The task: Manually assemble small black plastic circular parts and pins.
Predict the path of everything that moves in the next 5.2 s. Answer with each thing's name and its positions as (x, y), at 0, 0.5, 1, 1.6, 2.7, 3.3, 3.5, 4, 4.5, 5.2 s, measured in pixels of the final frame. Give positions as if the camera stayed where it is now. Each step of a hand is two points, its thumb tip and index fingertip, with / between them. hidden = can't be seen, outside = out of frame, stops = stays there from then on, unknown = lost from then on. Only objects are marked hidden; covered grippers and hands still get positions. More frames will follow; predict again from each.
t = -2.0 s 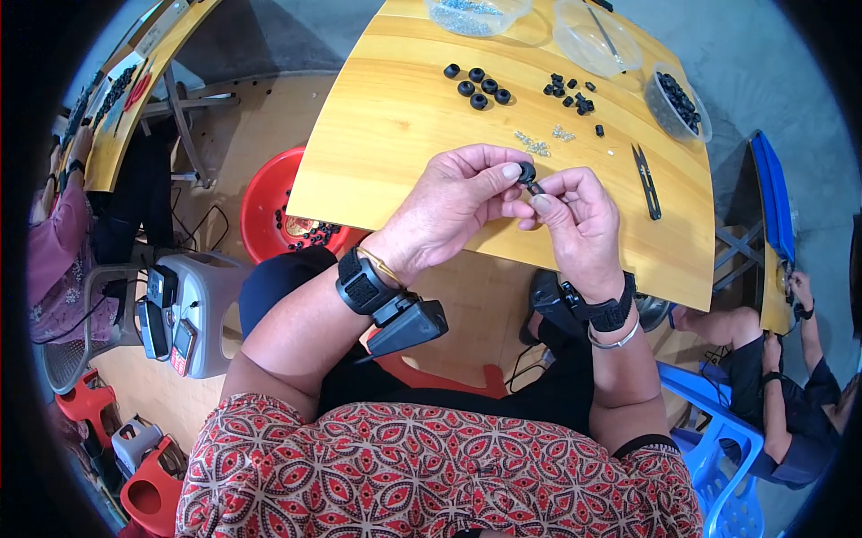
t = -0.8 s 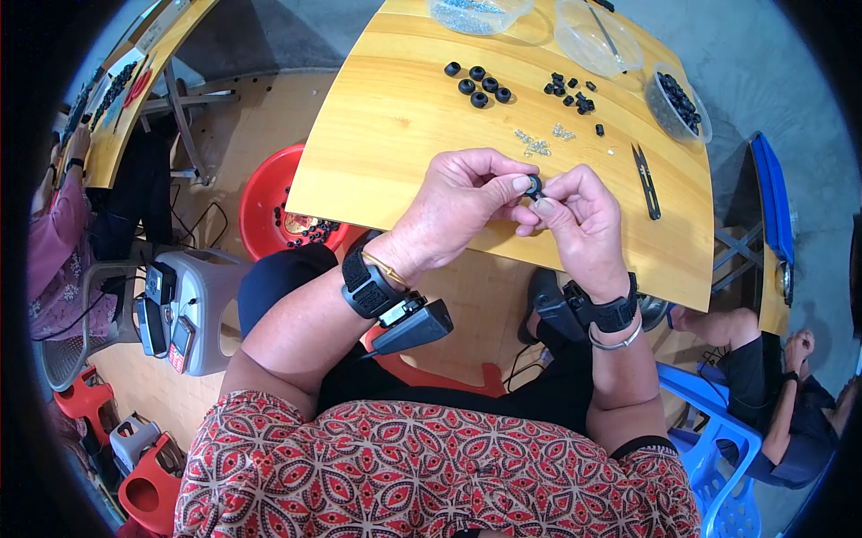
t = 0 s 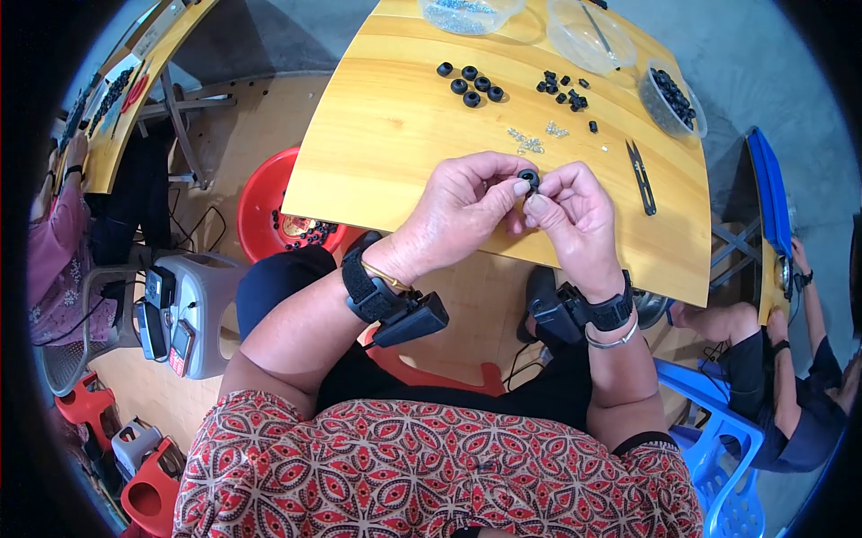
black plastic ring: (528, 180) (526, 182) (523, 185) (527, 193) (543, 215) (546, 228) (549, 226) (538, 229) (584, 209) (550, 179)
small black plastic insert: (533, 192) (532, 196) hidden hidden hidden hidden hidden hidden (585, 222) (563, 184)
left hand: (521, 186)/(533, 183) (519, 185)/(531, 187) (520, 188)/(535, 187) (526, 197)/(535, 172) (575, 306)/(576, 173) (591, 284)/(578, 230) (596, 290)/(592, 206) (587, 280)/(567, 245) (549, 176)/(565, 171) (535, 174)/(549, 183)
right hand: (531, 201)/(543, 196) (531, 201)/(536, 181) (530, 202)/(525, 172) (511, 220)/(517, 172) (508, 246)/(531, 210) (502, 258)/(537, 222) (505, 255)/(539, 220) (501, 236)/(522, 218) (556, 237)/(566, 180) (580, 187)/(578, 175)

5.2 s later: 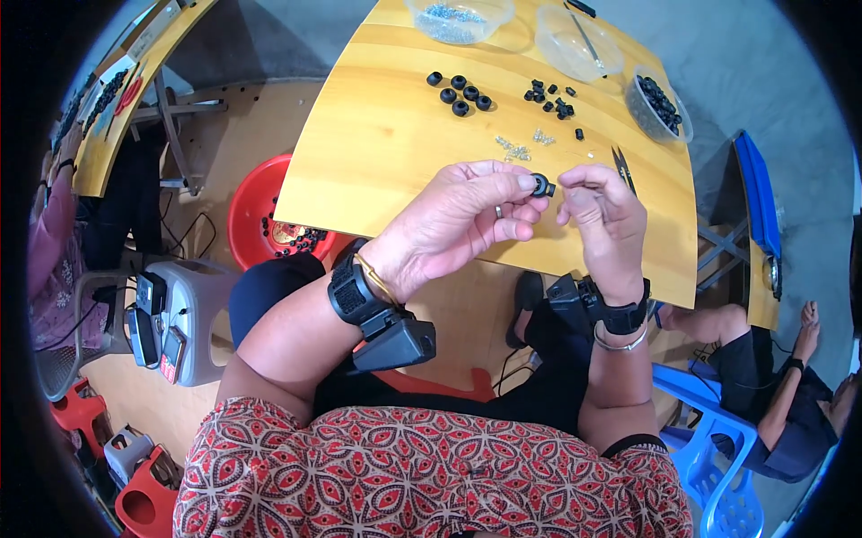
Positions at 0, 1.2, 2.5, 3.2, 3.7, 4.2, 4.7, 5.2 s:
black plastic ring: (434, 78) (434, 78) (434, 78) (426, 80) (438, 119) stops
small black plastic insert: (579, 133) (579, 133) (579, 133) (579, 133) (579, 133) (579, 133) (575, 144) (562, 155)
left hand: (522, 180)/(536, 188) (496, 170)/(511, 182) (495, 163)/(491, 152) (497, 164)/(500, 157) (498, 164)/(509, 165) (419, 118)/(428, 121) (426, 121)/(442, 117) (473, 153)/(490, 156)
right hand: (567, 192)/(564, 180) (630, 114)/(632, 125) (555, 108)/(545, 83) (463, 105)/(437, 83) (576, 105)/(570, 96) (590, 136)/(593, 130) (580, 156)/(579, 149) (562, 168)/(554, 152)

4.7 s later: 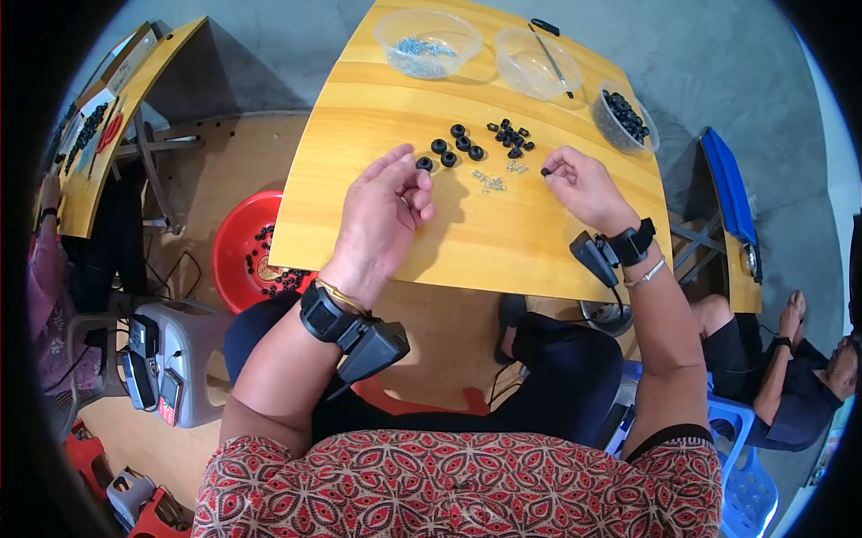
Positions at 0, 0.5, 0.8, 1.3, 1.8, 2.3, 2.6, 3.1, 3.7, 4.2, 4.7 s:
black plastic ring: (424, 164) (424, 164) (424, 164) (422, 167) (432, 182) (483, 201) (493, 204) (492, 204) (496, 216) (505, 224) (501, 210)
small black plastic insert: (545, 171) (535, 189) (538, 198) (549, 201) (559, 204) (570, 208) (562, 227) (563, 225) (557, 223) (553, 222) (567, 196)
tiny metal pin: hidden hidden hidden hidden hidden (534, 188) (525, 213) (527, 212) (503, 225) (509, 225) (500, 210)
left hand: (406, 163)/(419, 157) (452, 191)/(467, 192) (439, 182)/(455, 181) (424, 180)/(423, 162) (429, 191)/(432, 174) (472, 184)/(497, 193) (479, 192)/(501, 196) (474, 195)/(496, 192) (489, 216)/(498, 207) (497, 224)/(509, 218) (484, 208)/(504, 202)
right hand: (551, 180)/(549, 173) (535, 198)/(527, 184) (534, 210)/(523, 191) (542, 195)/(534, 195) (532, 173)/(533, 167) (540, 201)/(548, 201) (531, 227)/(539, 222) (532, 227)/(539, 221) (513, 238)/(524, 230) (515, 229)/(522, 220) (585, 178)/(556, 186)

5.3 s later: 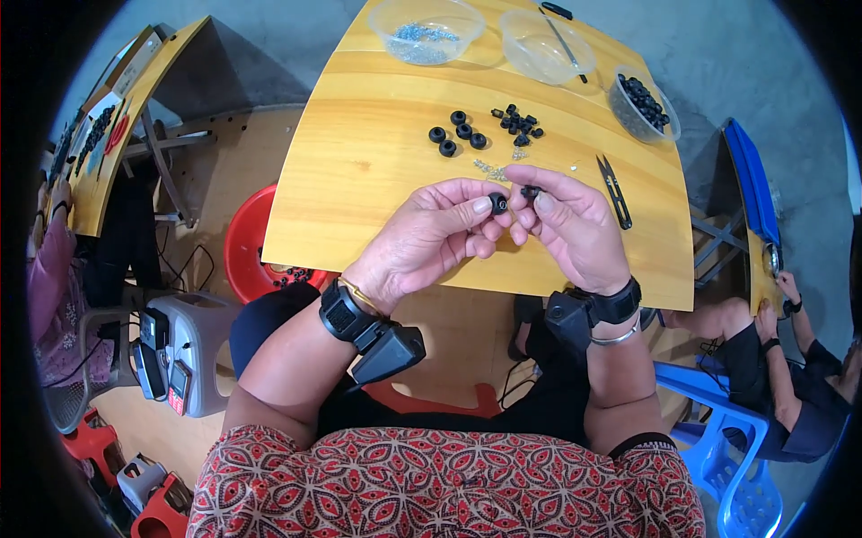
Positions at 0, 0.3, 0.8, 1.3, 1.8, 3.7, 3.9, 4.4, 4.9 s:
small black plastic insert: (531, 194) (531, 194) (529, 193) (516, 198) (517, 203) (512, 214) (514, 216) (517, 216) hidden
left hand: (480, 201)/(501, 195) (481, 199)/(502, 194) (483, 198)/(501, 194) (483, 199)/(503, 196) (488, 201)/(504, 196) (492, 207)/(506, 198) (494, 209)/(507, 206) (498, 213)/(489, 165) (497, 222)/(501, 181)
right hand: (540, 200)/(511, 170) (537, 202)/(517, 182) (536, 199)/(522, 183) (520, 210)/(521, 193) (524, 212)/(523, 198) (508, 219)/(518, 226) (505, 222)/(520, 223) (506, 225)/(495, 204) (495, 229)/(490, 207)

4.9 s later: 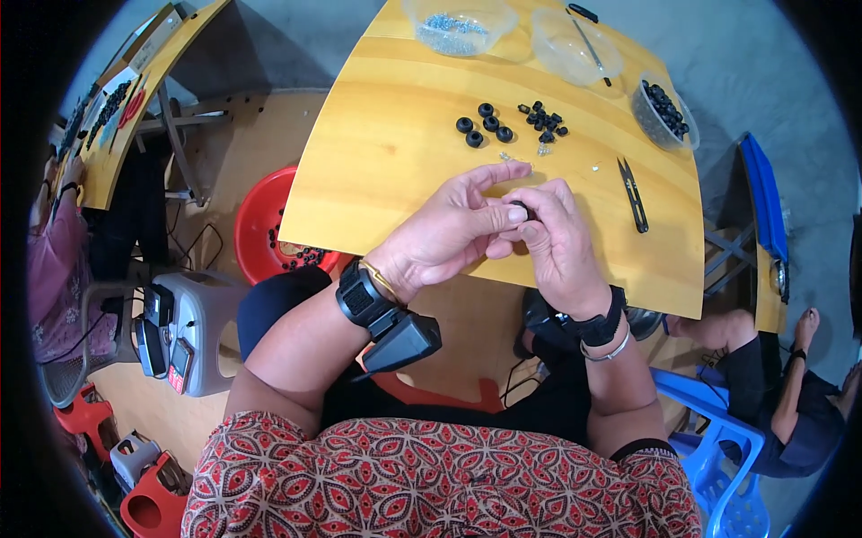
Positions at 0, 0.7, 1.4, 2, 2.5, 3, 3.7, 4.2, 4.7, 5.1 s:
black plastic ring: (520, 210) (526, 213) (542, 210) (537, 240) (534, 250) (547, 232) (540, 226) (540, 226) (532, 224) (528, 222)
small black plastic insert: hidden hidden (551, 221) (542, 255) (538, 265) (551, 243) (546, 233) (541, 237) (541, 243) (541, 249)
left hand: (521, 214)/(525, 175) (519, 209)/(523, 171) (520, 207)/(534, 176) (572, 309)/(576, 207) (571, 305)/(579, 212) (535, 213)/(524, 253) (528, 211)/(543, 231) (525, 215)/(539, 238) (525, 222)/(533, 244) (530, 221)/(536, 244)
right hand: (519, 222)/(514, 200) (518, 231)/(514, 200) (535, 230)/(532, 204) (507, 270)/(525, 229) (501, 278)/(525, 241) (521, 252)/(541, 215) (516, 246)/(524, 202) (525, 254)/(521, 209) (522, 251)/(519, 211) (515, 246)/(516, 208)

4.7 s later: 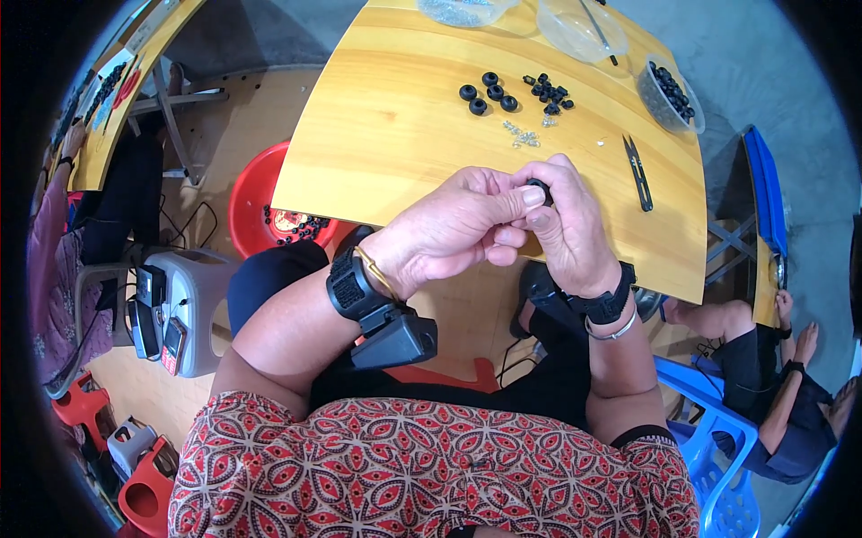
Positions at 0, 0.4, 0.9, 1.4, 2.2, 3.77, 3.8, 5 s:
black plastic ring: (539, 191) (534, 189) (543, 206) (541, 224) (568, 204) (528, 211) (527, 212) (525, 177)
small black plastic insert: (548, 212) (547, 217) (547, 224) (545, 238) (568, 219) hidden hidden hidden
left hand: (531, 189)/(540, 211) (536, 190)/(542, 213) (577, 305)/(574, 155) (597, 273)/(568, 238) (550, 193)/(564, 218) (523, 218)/(531, 209) (523, 218)/(531, 209) (520, 187)/(522, 184)
right hand: (529, 217)/(525, 178) (521, 212)/(522, 176) (511, 233)/(528, 191) (511, 251)/(522, 212) (530, 235)/(550, 178) (541, 221)/(546, 222) (540, 220)/(546, 222) (564, 189)/(561, 200)

